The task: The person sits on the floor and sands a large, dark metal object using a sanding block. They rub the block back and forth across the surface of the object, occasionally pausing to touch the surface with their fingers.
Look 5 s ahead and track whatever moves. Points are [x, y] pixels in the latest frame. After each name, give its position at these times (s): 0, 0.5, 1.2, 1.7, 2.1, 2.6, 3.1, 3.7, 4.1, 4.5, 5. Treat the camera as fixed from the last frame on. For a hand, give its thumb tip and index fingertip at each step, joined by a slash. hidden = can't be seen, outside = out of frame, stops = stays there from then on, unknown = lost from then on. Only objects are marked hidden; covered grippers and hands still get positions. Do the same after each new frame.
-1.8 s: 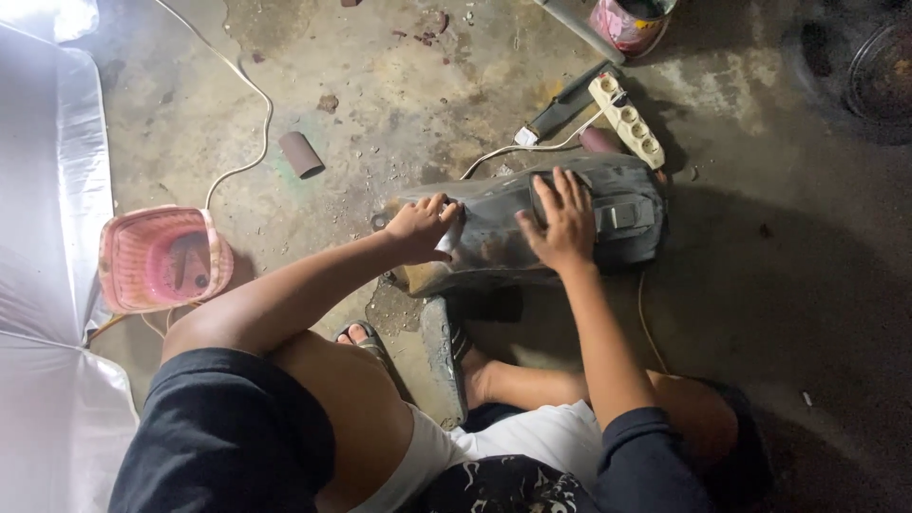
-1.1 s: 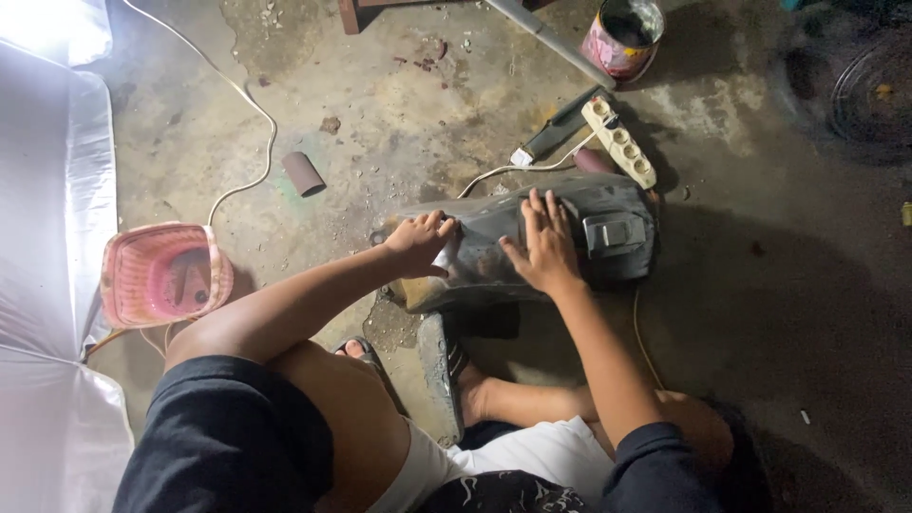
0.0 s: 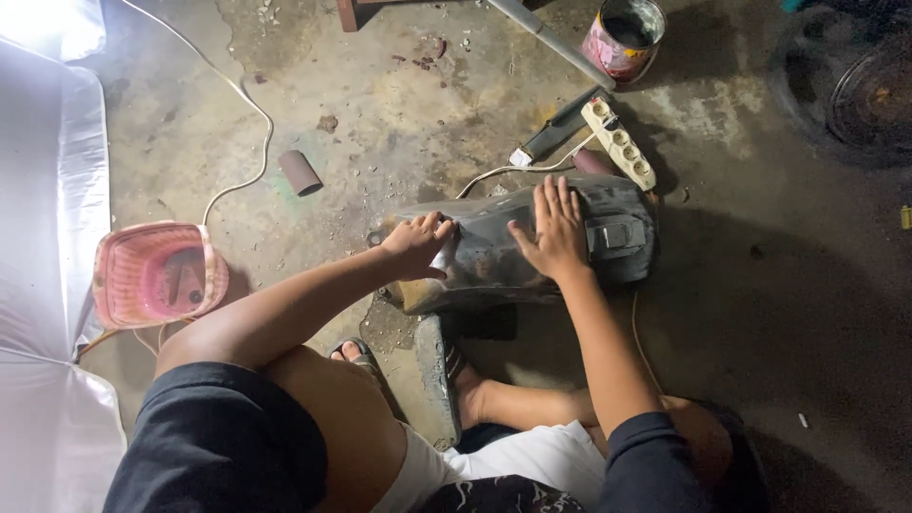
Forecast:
dark sanding pad: [556, 211] [551, 211] [542, 217] [553, 214] [541, 218] [542, 218] [552, 218] [538, 219] [532, 217] [540, 216] [547, 218]
right hand: [507, 225]/[537, 186] [506, 234]/[529, 189] [501, 222]/[525, 195] [508, 224]/[538, 183] [492, 243]/[520, 194] [497, 241]/[526, 197] [506, 228]/[536, 190] [492, 232]/[526, 194] [485, 240]/[515, 185] [495, 230]/[528, 184] [504, 233]/[534, 185]

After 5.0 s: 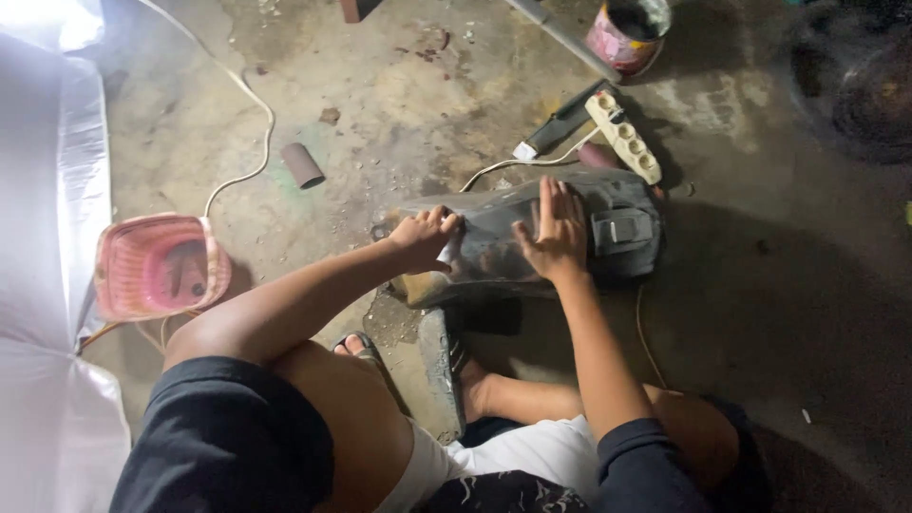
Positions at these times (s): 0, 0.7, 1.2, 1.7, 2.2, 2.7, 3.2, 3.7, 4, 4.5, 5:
dark sanding pad: [554, 212] [531, 218] [520, 219] [555, 205] [535, 218] [558, 215] [567, 195] [560, 201] [569, 192] [565, 199] [567, 204]
right hand: [510, 228]/[541, 179] [492, 241]/[513, 184] [467, 254]/[492, 193] [506, 216]/[538, 171] [477, 234]/[511, 189] [509, 228]/[536, 192] [539, 186]/[561, 171] [533, 189]/[552, 172] [560, 173]/[581, 167] [545, 200]/[543, 174] [522, 212]/[545, 181]

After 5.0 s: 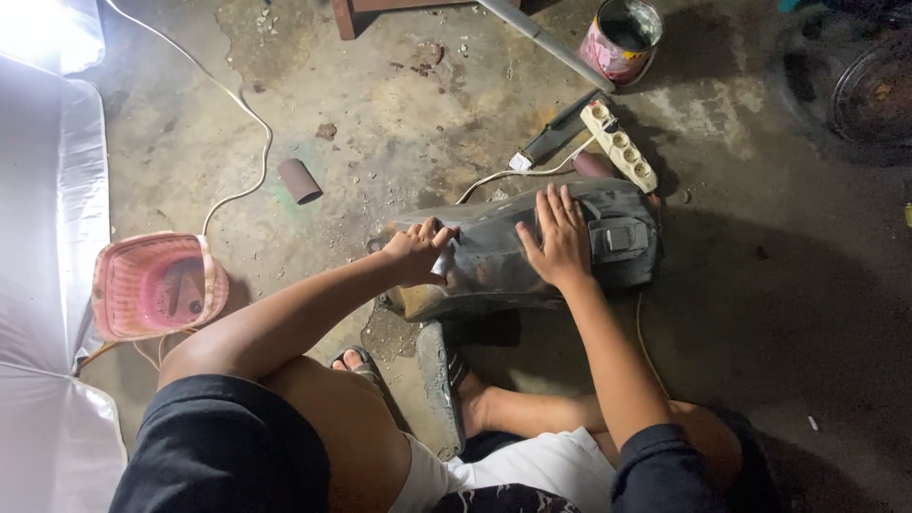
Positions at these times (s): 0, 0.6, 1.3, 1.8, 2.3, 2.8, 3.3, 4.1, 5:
dark sanding pad: [559, 217] [517, 241] [557, 276] [588, 289] [608, 287] [615, 274] [597, 281] stops
left hand: [442, 284]/[450, 231] [440, 283]/[449, 230] [435, 276]/[442, 223] [430, 272]/[442, 217] [436, 277]/[444, 220] [465, 279]/[491, 232] [468, 282]/[504, 228] stops
right hand: [515, 225]/[537, 194] [466, 275]/[486, 224] [508, 298]/[541, 252] [544, 292]/[589, 265] [586, 274]/[622, 267] [584, 259]/[638, 253] [550, 283]/[603, 260] [570, 267]/[610, 261] [564, 274]/[608, 262]

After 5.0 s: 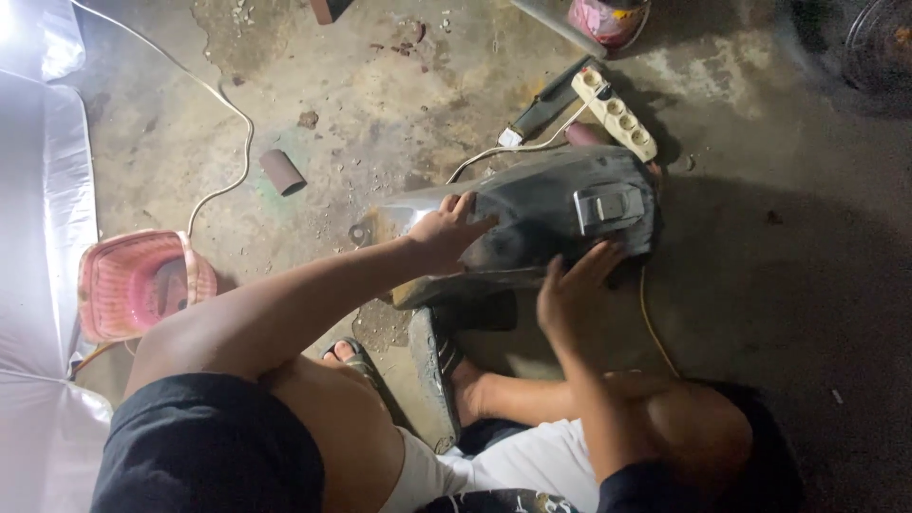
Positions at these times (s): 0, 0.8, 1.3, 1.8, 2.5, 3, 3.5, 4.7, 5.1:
dark sanding pad: [590, 265] [590, 267] [615, 250] [609, 257] [623, 246] [606, 259] [624, 246] [501, 226] [520, 217]
left hand: [459, 270]/[494, 214] [456, 271]/[492, 216] [458, 273]/[494, 219] [457, 274]/[494, 218] [459, 274]/[494, 218] [456, 275]/[491, 219] [453, 277]/[490, 219] [428, 287]/[453, 218] [429, 287]/[450, 217]
right hand: [559, 260]/[606, 245] [558, 265]/[603, 248] [596, 240]/[640, 229] [595, 255]/[619, 240] [608, 245]/[638, 230] [585, 259]/[619, 242] [609, 239]/[644, 226] [452, 275]/[468, 213] [467, 263]/[487, 206]

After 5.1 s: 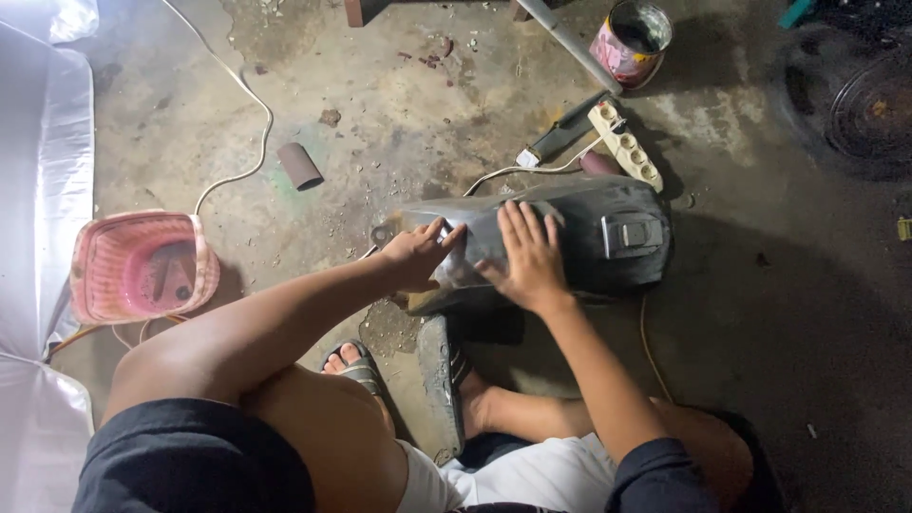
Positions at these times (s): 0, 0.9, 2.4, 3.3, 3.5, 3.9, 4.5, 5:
dark sanding pad: [530, 227] [548, 213] [541, 224] [570, 221] [536, 229] [562, 217] [556, 215] [544, 218]
right hand: [475, 266]/[499, 214] [491, 247]/[518, 199] [489, 249]/[509, 206] [519, 225]/[550, 197] [484, 255]/[505, 210] [521, 220]/[540, 194] [509, 224]/[530, 191] [486, 242]/[511, 199]

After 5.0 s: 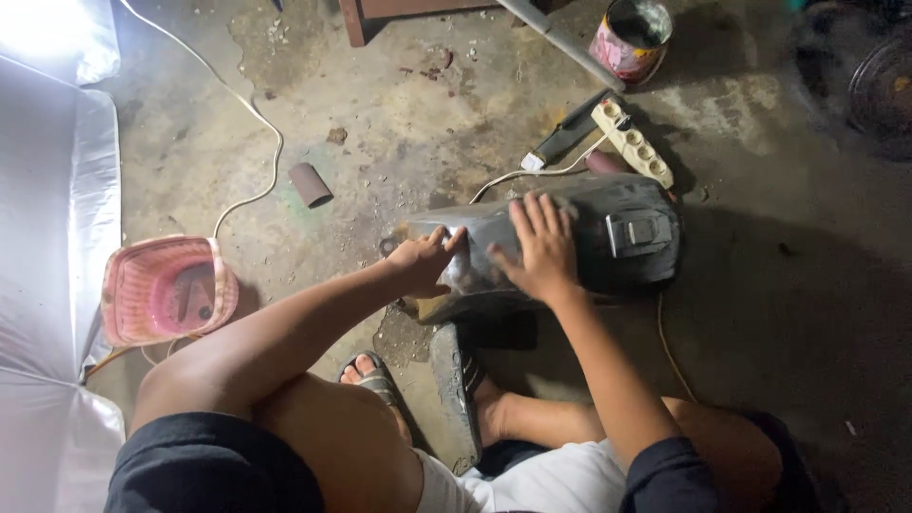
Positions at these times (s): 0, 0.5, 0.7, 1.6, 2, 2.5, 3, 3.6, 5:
dark sanding pad: [546, 221] [566, 216] [535, 227] [568, 219] [540, 227] [554, 220] [540, 225] [558, 222] [533, 218]
left hand: [443, 293]/[459, 226] [442, 292]/[456, 223] [441, 292]/[456, 225] [441, 293]/[456, 226] [443, 293]/[457, 226] [441, 294]/[454, 228] [442, 293]/[456, 229] [440, 291]/[454, 228] [553, 271]/[545, 222]
right hand: [489, 248]/[512, 204] [519, 225]/[540, 195] [485, 256]/[508, 211] [523, 222]/[546, 197] [486, 252]/[507, 210] [502, 238]/[522, 198] [486, 257]/[509, 210] [504, 233]/[534, 200] [657, 229]/[589, 202]

